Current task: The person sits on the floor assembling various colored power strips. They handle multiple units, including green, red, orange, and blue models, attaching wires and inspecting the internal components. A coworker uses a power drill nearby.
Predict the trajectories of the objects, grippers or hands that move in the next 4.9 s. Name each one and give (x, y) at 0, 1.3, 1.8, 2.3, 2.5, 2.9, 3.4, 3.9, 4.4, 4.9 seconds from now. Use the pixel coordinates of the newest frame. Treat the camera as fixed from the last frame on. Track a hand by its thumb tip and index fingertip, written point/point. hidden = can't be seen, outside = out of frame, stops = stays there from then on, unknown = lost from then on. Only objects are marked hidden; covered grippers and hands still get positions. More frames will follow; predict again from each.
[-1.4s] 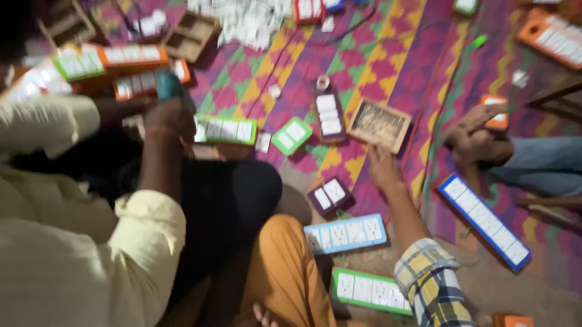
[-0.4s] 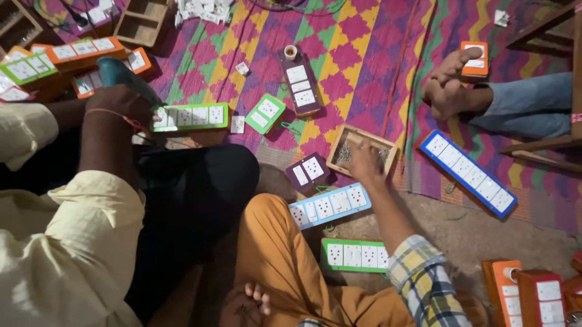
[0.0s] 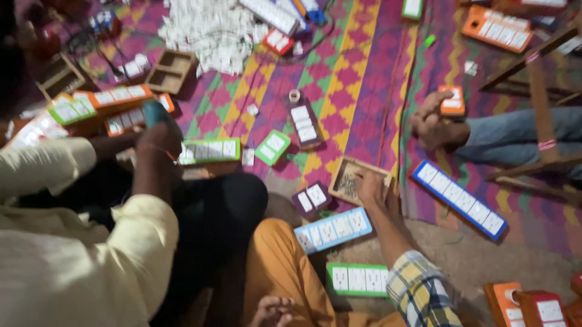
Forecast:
wooden tray of screws: (360, 182) (389, 176) stops
long green switchboard: (361, 280) (361, 280) (361, 280) (393, 257) (390, 258) (386, 259) (389, 262) (394, 271) (398, 273) (396, 275)
left hand: (280, 308)/(275, 290) (351, 266)/(345, 279) (349, 256)/(350, 268) (346, 231)/(358, 243) (346, 231)/(352, 240) (348, 246)/(341, 255) (352, 255)/(346, 261) (350, 269)/(351, 267) (354, 271)/(348, 266) (342, 256)/(346, 254)
right hand: (359, 175)/(355, 169) outside outside (448, 250)/(449, 249) (445, 241)/(447, 242) (440, 247)/(441, 246) (435, 249)/(441, 245) (434, 257)/(439, 255) (441, 262)/(443, 260) (438, 267)/(442, 265)

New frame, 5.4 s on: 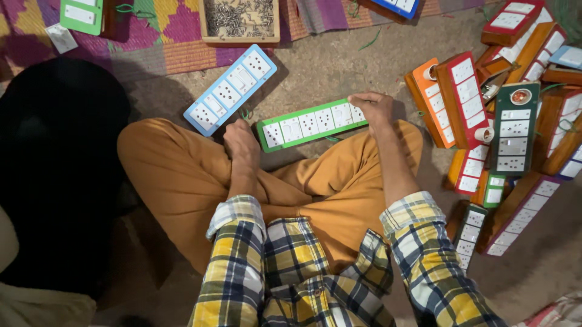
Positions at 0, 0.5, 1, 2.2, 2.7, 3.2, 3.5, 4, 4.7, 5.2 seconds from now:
long green switchboard: (313, 124) (312, 123) (307, 118) (309, 113) (311, 109) (312, 108) (314, 108) (315, 105) (315, 107) (321, 103)
left hand: (241, 117)/(244, 126) (233, 101)/(244, 113) (285, 144)/(257, 135) (242, 84)/(248, 102) (280, 135)/(265, 126) (280, 139)/(262, 123) (283, 136)/(262, 118) (281, 134)/(262, 111) (285, 135)/(265, 119) (267, 96)/(267, 101)
right hand: (345, 95)/(350, 91) (353, 86)/(356, 85) (350, 85)/(353, 82) (351, 84)/(356, 81) (373, 81)/(376, 78) (358, 80)/(362, 82) (354, 82)/(361, 83) (355, 80)/(363, 81) (356, 82)/(364, 82) (324, 86)/(329, 74)

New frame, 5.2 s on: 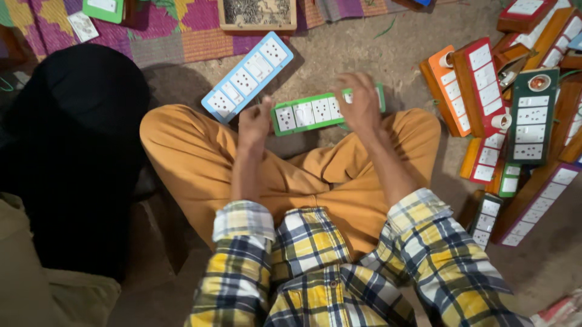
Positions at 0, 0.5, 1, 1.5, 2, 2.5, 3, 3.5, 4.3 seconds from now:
left hand: (275, 99)/(276, 103) (281, 96)/(292, 102) (273, 89)/(273, 107) (284, 136)/(274, 103) (279, 136)/(273, 109) (281, 137)/(274, 108) (283, 113)/(274, 102) (285, 105)/(295, 104) (269, 89)/(268, 80)
right hand: (332, 90)/(338, 77) (294, 115)/(297, 108) (303, 133)/(304, 125) (303, 134)/(301, 127) (294, 137)/(295, 130) (295, 138)/(295, 130) (293, 130)/(299, 127) (293, 121)/(293, 112) (286, 99)/(288, 93)

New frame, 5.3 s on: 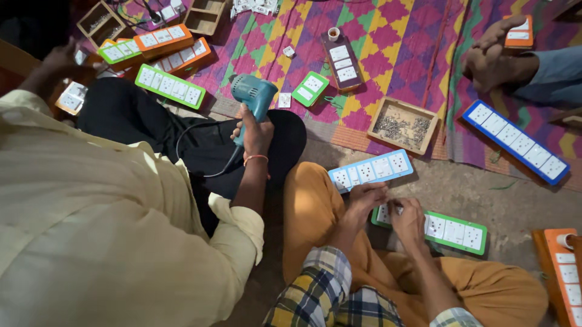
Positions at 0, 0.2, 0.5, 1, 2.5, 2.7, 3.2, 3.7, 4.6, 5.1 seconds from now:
long green switchboard: (432, 226) (432, 226) (432, 226) (432, 226) (431, 230) (431, 229) (424, 228) (402, 205) (361, 165) (359, 160)
red switchboard with bulb holder: outside outside outside outside outside outside outside outside (472, 240) (400, 222)
left hand: (387, 186)/(388, 182) (387, 185)/(389, 182) (389, 183)/(390, 185) (403, 207)/(401, 210) (403, 226)/(394, 212) (399, 228)/(393, 209) (376, 234)/(383, 202) (362, 221)/(361, 193) (337, 166)/(346, 162) (377, 183)/(383, 176)
right hand: (393, 204)/(395, 202) (391, 202)/(394, 201) (389, 199)/(393, 199) (399, 218)/(403, 211) (459, 249)/(471, 256) (459, 250)/(467, 255) (460, 246)/(467, 250) (503, 260)/(507, 254) (483, 260)/(488, 232) (397, 224)/(401, 207)

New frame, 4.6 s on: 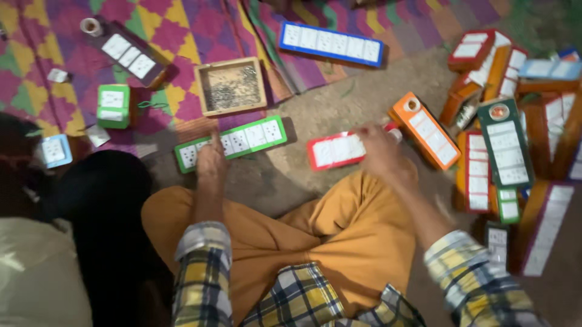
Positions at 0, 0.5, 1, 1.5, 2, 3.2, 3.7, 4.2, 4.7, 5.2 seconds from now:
long green switchboard: (232, 144) (218, 145) stops
red switchboard with bulb holder: (350, 148) (287, 176) (291, 176) (292, 175) (297, 174) (299, 169) (297, 170) (296, 169) (310, 148) (330, 165)
left hand: (212, 159)/(218, 148) (248, 156)/(250, 144) (283, 169)/(290, 170) (256, 167)/(258, 175) (264, 178)/(252, 175) (265, 183)/(260, 177) (263, 186)/(258, 188) (263, 186)/(260, 184) (254, 160)/(259, 154) (256, 174)/(269, 163)
right hand: (366, 158)/(357, 133) (286, 180)/(280, 163) (290, 187)/(287, 182) (332, 145)/(331, 145) (327, 143)/(326, 141) (347, 148)/(344, 146) (326, 164)/(336, 151) (326, 164)/(337, 156) (344, 155)/(363, 153) (372, 168)/(392, 156)

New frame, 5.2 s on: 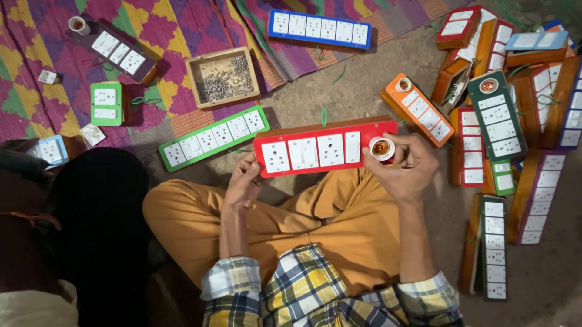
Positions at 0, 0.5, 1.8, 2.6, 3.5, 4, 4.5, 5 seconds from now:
red switchboard with bulb holder: (326, 149) (324, 154) (314, 158) (300, 148) (293, 172) (290, 183) (290, 187) (261, 143)
left hand: (254, 164)/(266, 153) (249, 169)/(269, 163) (261, 178)/(278, 166) (239, 170)/(256, 160) (217, 152)/(237, 164) (215, 153)/(231, 171) (214, 154)/(228, 175) (208, 161)/(225, 166)
right hand: (367, 150)/(386, 136) (367, 152)/(386, 139) (338, 162)/(368, 139) (362, 159)/(370, 139) (350, 178)/(347, 152) (347, 179)/(342, 161) (345, 182)/(343, 163) (307, 145)/(313, 147)

